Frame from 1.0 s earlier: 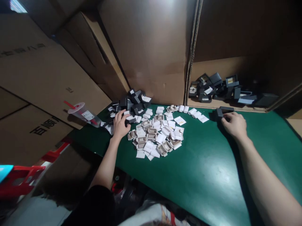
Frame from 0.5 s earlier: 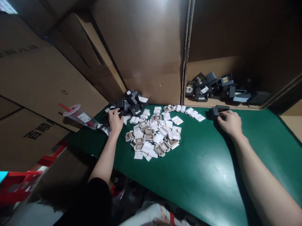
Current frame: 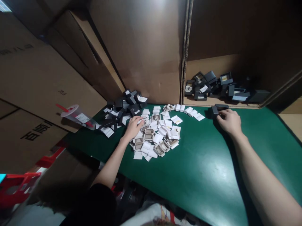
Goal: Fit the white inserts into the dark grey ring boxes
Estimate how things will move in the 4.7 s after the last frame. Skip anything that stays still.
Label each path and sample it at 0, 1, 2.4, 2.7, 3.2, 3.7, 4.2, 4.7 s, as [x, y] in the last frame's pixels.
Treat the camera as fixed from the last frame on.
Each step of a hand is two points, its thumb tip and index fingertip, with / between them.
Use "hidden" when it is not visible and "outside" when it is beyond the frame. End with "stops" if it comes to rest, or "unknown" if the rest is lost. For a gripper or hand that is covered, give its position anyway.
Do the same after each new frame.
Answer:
dark grey ring box: [219, 111] [213, 113] [222, 123] [207, 123] [207, 124] [208, 123] [208, 124] [208, 126]
white ring insert: hidden hidden [185, 116] [185, 116] [185, 118] [204, 126] [208, 127] [207, 127]
left hand: [143, 120]/[143, 118] [200, 159]/[203, 146] [183, 120]/[186, 114] [184, 121]/[184, 109] [184, 120]/[185, 114] [202, 124]/[203, 123] [202, 129]/[197, 112] [208, 137]/[205, 115]
right hand: [217, 115]/[217, 114] [210, 115]/[210, 115] [217, 128]/[216, 127] [213, 131]/[206, 131] [208, 135]/[202, 134] [211, 130]/[209, 128] [215, 127]/[213, 127] [213, 128]/[212, 129]

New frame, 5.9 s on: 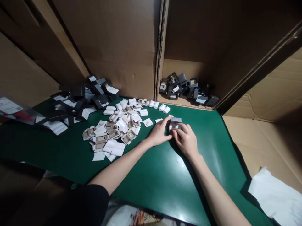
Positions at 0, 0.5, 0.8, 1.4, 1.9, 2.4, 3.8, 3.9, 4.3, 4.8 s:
dark grey ring box: [175, 124] [174, 124] [174, 124] [174, 124] [174, 124] [169, 127] stops
left hand: [172, 135]/[173, 116] [171, 136]/[173, 117] [171, 136]/[173, 117] [172, 136]/[173, 117] [168, 136]/[168, 118] [146, 154]/[154, 147] [142, 155]/[149, 152] [142, 155]/[149, 152] [142, 154]/[150, 152] [144, 151]/[151, 150]
right hand: [174, 132]/[172, 131] [172, 133]/[170, 131] [172, 133]/[170, 131] [172, 133]/[169, 130] [171, 135]/[169, 130] [173, 148]/[175, 137] [179, 190]/[177, 181] [180, 190]/[177, 181] [180, 188]/[177, 180] [182, 155]/[181, 154]

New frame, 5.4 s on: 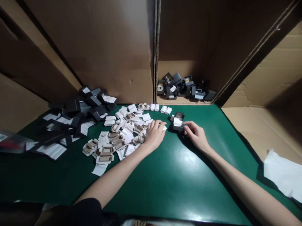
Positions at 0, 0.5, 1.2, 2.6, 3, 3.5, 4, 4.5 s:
dark grey ring box: [178, 122] [177, 127] [176, 128] [180, 136] [181, 137] [180, 139] [182, 141] [182, 142]
white ring insert: [164, 127] [167, 129] [175, 133] [177, 134] [178, 136] [178, 139] [179, 142] [182, 143]
left hand: [164, 130]/[166, 124] [165, 127]/[166, 127] [172, 138]/[168, 118] [178, 147]/[177, 123] [179, 149]/[178, 135] [180, 150]/[178, 137] [181, 153]/[178, 139] [181, 154]/[182, 139]
right hand: [184, 127]/[182, 127] [179, 134]/[179, 137] [177, 135]/[177, 129] [181, 130]/[181, 128] [180, 130]/[181, 126] [179, 135]/[181, 128] [179, 133]/[182, 131] [174, 114]/[173, 108]

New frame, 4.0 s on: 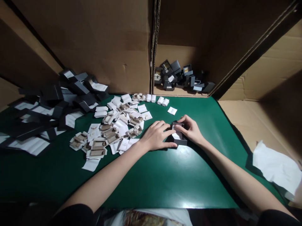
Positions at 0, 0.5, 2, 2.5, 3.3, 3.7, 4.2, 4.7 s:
dark grey ring box: [179, 134] [179, 135] [158, 112] [158, 113] [159, 114] [161, 116] stops
white ring insert: [166, 102] [166, 102] [163, 117] [160, 117] [154, 119] [156, 121] [156, 121] [159, 118]
flat white lid insert: [172, 110] [171, 111] [174, 119] [174, 119] [174, 119] hidden hidden hidden
left hand: [177, 146]/[175, 132] [177, 147]/[179, 132] [155, 124]/[156, 114] [154, 124]/[156, 114] [157, 123]/[156, 114] [157, 124]/[157, 120] [157, 123]/[158, 120] [158, 121]/[159, 122]
right hand: [176, 126]/[179, 124] [171, 106]/[171, 100] [164, 121]/[161, 116] [161, 120]/[158, 116] [162, 122]/[156, 120] [163, 123]/[158, 120] [162, 122]/[160, 121] [163, 121]/[161, 121]

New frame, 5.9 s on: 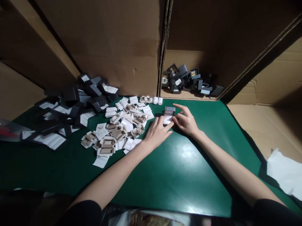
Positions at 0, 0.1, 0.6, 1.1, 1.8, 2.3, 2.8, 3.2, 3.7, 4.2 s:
dark grey ring box: [169, 115] [169, 115] [169, 114] [168, 114] [168, 121] [171, 123] [100, 121] [90, 122] [90, 118] hidden
white ring insert: [168, 120] [168, 120] [167, 118] [167, 117] [167, 125] [170, 125] [97, 124] [90, 124] hidden hidden
left hand: [171, 131]/[174, 122] [172, 132]/[173, 122] [170, 131]/[170, 121] [170, 132]/[173, 122] [167, 131]/[168, 123] [168, 130]/[170, 122] [108, 126]/[101, 121] [95, 124]/[93, 123] [87, 119]/[93, 116] [99, 95]/[126, 86]
right hand: [175, 118]/[173, 119] [177, 117]/[173, 117] [176, 119]/[171, 122] [178, 122]/[172, 126] [184, 114]/[181, 115] [182, 116]/[179, 116] [181, 118]/[178, 118] [180, 118]/[178, 118] [180, 119]/[178, 119] [160, 148]/[152, 145]

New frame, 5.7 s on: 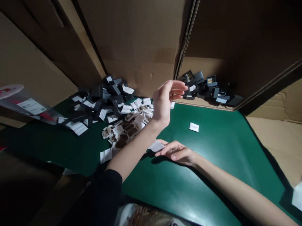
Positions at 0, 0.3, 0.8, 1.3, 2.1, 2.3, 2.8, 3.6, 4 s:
flat white lid insert: [194, 127] [194, 127] [194, 127] [194, 127] [194, 127] [195, 127] [189, 126] [186, 132] [186, 132]
white ring insert: [157, 146] [155, 145] [156, 144] [165, 130] [169, 111] stops
dark grey ring box: [189, 95] [189, 95] [189, 95] [189, 95] [189, 95] [189, 96] [190, 108] [192, 116] [188, 118]
left hand: [171, 79]/[185, 86] [164, 83]/[175, 84] [162, 86]/[170, 83] [160, 87]/[165, 84] [192, 127]/[194, 119] [198, 140]/[201, 129] [187, 129]/[193, 126] [167, 116]/[173, 110] [168, 110]/[168, 113]
right hand: [173, 159]/[163, 154] [172, 154]/[160, 147] [171, 150]/[161, 145] [169, 136]/[164, 134] [199, 112]/[197, 106] [194, 108]/[190, 103] [194, 116]/[190, 112] [195, 127]/[192, 128] [201, 126]/[199, 128]

